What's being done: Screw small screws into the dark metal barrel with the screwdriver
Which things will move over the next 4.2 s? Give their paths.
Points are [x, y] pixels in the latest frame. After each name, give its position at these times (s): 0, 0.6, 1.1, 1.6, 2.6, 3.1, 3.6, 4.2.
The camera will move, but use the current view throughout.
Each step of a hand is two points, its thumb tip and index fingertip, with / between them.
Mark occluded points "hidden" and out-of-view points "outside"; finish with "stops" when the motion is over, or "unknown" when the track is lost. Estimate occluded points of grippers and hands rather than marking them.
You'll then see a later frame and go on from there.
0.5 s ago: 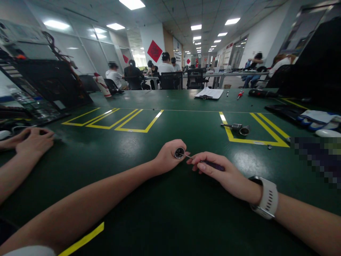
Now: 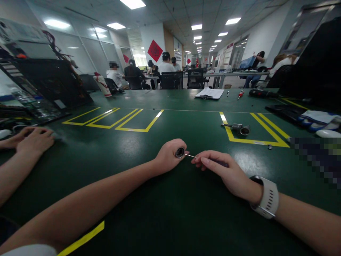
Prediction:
right hand: [202, 160]/[194, 162] [202, 159]/[193, 162] [199, 164]/[192, 165] [202, 160]/[194, 162] [208, 153]/[203, 160] [198, 169]/[190, 167] [199, 168]/[193, 170] [200, 164]/[193, 166]

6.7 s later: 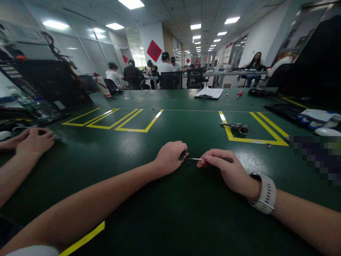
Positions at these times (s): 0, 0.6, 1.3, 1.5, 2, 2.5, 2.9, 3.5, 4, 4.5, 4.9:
dark metal barrel: [183, 155] [181, 153] [180, 153] [181, 156] [181, 153] [181, 155] [180, 153] [180, 151] [180, 150] [169, 136] [159, 131]
purple-handled screwdriver: [210, 159] [213, 158] [204, 163] [205, 164] [208, 158] [208, 160] [208, 155] [208, 155] [211, 154] [194, 148] [185, 203]
left hand: [187, 154]/[184, 156] [187, 154]/[183, 154] [188, 154]/[183, 155] [189, 156]/[184, 157] [188, 154]/[183, 155] [187, 153]/[184, 156] [187, 152]/[183, 155] [188, 151]/[182, 154] [183, 150]/[182, 152] [175, 135]/[172, 135] [165, 128]/[164, 130]
right hand: [204, 156]/[199, 164] [208, 152]/[205, 164] [197, 168]/[190, 164] [198, 168]/[192, 169] [201, 158]/[194, 162] [200, 160]/[194, 164] [202, 155]/[196, 159] [203, 153]/[197, 159] [209, 149]/[207, 158] [188, 152]/[187, 147] [189, 216]/[179, 220]

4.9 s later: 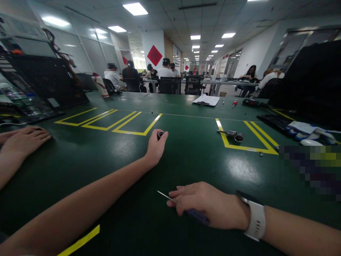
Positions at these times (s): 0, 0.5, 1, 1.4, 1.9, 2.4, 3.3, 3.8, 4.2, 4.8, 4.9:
dark metal barrel: [160, 135] [170, 140] [174, 142] [175, 143] [182, 150] [183, 151] [182, 154] [182, 154] [183, 155] [184, 152] [185, 152]
purple-handled screwdriver: [185, 208] [201, 170] [212, 152] [211, 155] [214, 153] [217, 158] [203, 168] [216, 159] [216, 160] [211, 162] [210, 162]
left hand: [166, 133]/[165, 134] [178, 139]/[174, 139] [183, 144]/[179, 142] [183, 145]/[180, 142] [183, 152]/[183, 143] [184, 154]/[185, 145] [185, 156]/[185, 149] [184, 154]/[184, 148] [184, 155]/[180, 148] [185, 156]/[184, 147] [185, 156]/[185, 147]
right hand: [188, 221]/[179, 224] [198, 175]/[195, 177] [211, 141]/[210, 152] [208, 145]/[207, 157] [205, 151]/[206, 161] [214, 148]/[211, 157] [196, 169]/[189, 167] [211, 153]/[209, 161] [213, 150]/[213, 159] [204, 159]/[200, 165] [203, 162]/[198, 165]

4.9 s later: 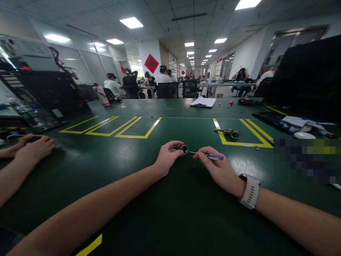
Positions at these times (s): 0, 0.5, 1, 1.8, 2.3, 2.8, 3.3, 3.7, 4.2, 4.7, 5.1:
dark metal barrel: [184, 149] [184, 151] [181, 152] [183, 149] [182, 149] [185, 152] [183, 153] [180, 148] [180, 151] [180, 155] [182, 158]
purple-handled screwdriver: [206, 155] [201, 159] [199, 162] [210, 154] [206, 159] [202, 160] [202, 162] [204, 157] [206, 157] [207, 163] [204, 168]
left hand: [184, 153]/[184, 145] [185, 153]/[185, 146] [184, 151]/[185, 147] [186, 153]/[182, 144] [184, 151]/[180, 144] [186, 153]/[185, 146] [183, 153]/[184, 149] [181, 155]/[183, 142] [180, 155]/[182, 148] [187, 159]/[183, 157] [186, 159]/[184, 160]
right hand: [200, 155]/[196, 159] [195, 160]/[190, 158] [193, 164]/[187, 161] [205, 146]/[206, 156] [199, 157]/[197, 164] [195, 161]/[190, 159] [194, 163]/[189, 162] [197, 157]/[194, 158] [199, 158]/[194, 158] [199, 163]/[194, 163] [196, 170]/[191, 168]

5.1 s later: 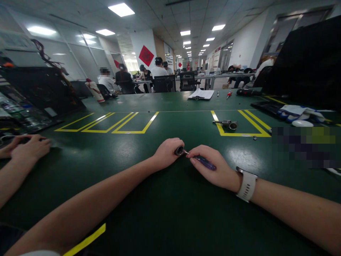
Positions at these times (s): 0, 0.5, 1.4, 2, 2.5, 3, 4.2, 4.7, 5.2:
purple-handled screwdriver: [200, 159] [202, 150] [202, 152] [202, 151] [205, 149] [206, 151] [201, 155] [201, 151] [200, 148]
right hand: [193, 161]/[187, 160] [195, 150]/[192, 153] [194, 152]/[191, 155] [198, 148]/[196, 152] [201, 146]/[200, 151] [198, 145]/[199, 153] [193, 156]/[190, 160] [194, 153]/[190, 155] [194, 150]/[190, 151]

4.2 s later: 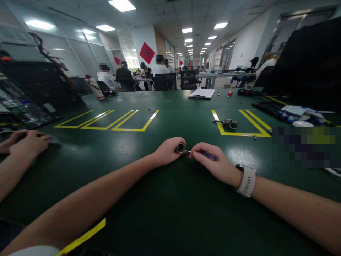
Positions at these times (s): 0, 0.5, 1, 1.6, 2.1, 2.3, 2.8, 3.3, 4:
dark metal barrel: [180, 148] [178, 147] [177, 146] [177, 147] [177, 145] [177, 145] [179, 148] [178, 140] [175, 143]
purple-handled screwdriver: [202, 154] [202, 150] [200, 147] [200, 147] [204, 148] [205, 148] [205, 148] [208, 145] [200, 149]
left hand: [186, 152]/[184, 148] [184, 149]/[182, 149] [184, 147]/[180, 147] [185, 149]/[181, 149] [182, 148]/[179, 146] [183, 148]/[180, 146] [186, 152]/[182, 150] [179, 145]/[182, 139] [183, 145]/[178, 146]
right hand: [193, 154]/[190, 158] [194, 151]/[190, 153] [194, 148]/[191, 150] [197, 145]/[195, 148] [201, 141]/[201, 149] [200, 142]/[200, 150] [201, 142]/[200, 150] [205, 139]/[203, 146] [195, 149]/[189, 150]

